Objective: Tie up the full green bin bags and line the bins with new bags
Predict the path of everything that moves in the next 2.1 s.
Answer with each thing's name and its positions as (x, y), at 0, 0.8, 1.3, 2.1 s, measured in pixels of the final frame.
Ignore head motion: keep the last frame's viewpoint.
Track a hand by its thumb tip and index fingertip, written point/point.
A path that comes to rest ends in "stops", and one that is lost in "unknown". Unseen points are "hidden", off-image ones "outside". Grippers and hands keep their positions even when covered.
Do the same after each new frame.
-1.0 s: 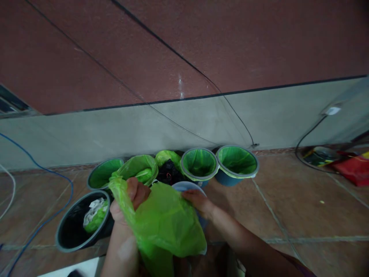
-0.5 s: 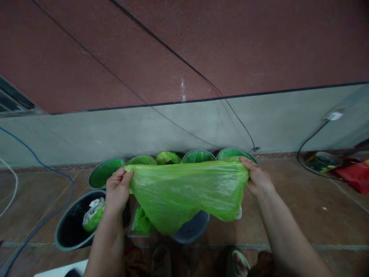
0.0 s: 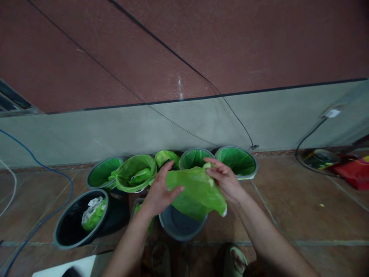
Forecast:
green plastic bin bag: (195, 191) (172, 187) (165, 188) (172, 181)
left hand: (180, 186)/(172, 162) (147, 166)/(143, 162) unknown
right hand: (201, 173)/(198, 163) (204, 195)/(201, 195) (209, 184)/(200, 183) (209, 171)/(209, 175)

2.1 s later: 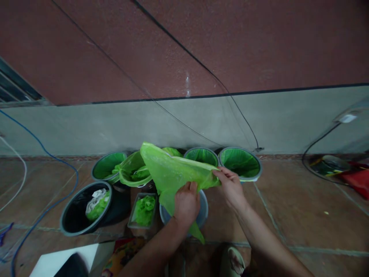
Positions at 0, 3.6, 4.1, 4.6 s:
green plastic bin bag: (175, 178) (186, 206) (182, 211) (183, 214)
left hand: (193, 193)/(196, 189) (174, 199)/(175, 201) (158, 201)/(156, 197) (169, 186)/(170, 186)
right hand: (213, 170)/(212, 174) (184, 247)/(178, 239) (195, 213)/(194, 211) (191, 185)/(190, 189)

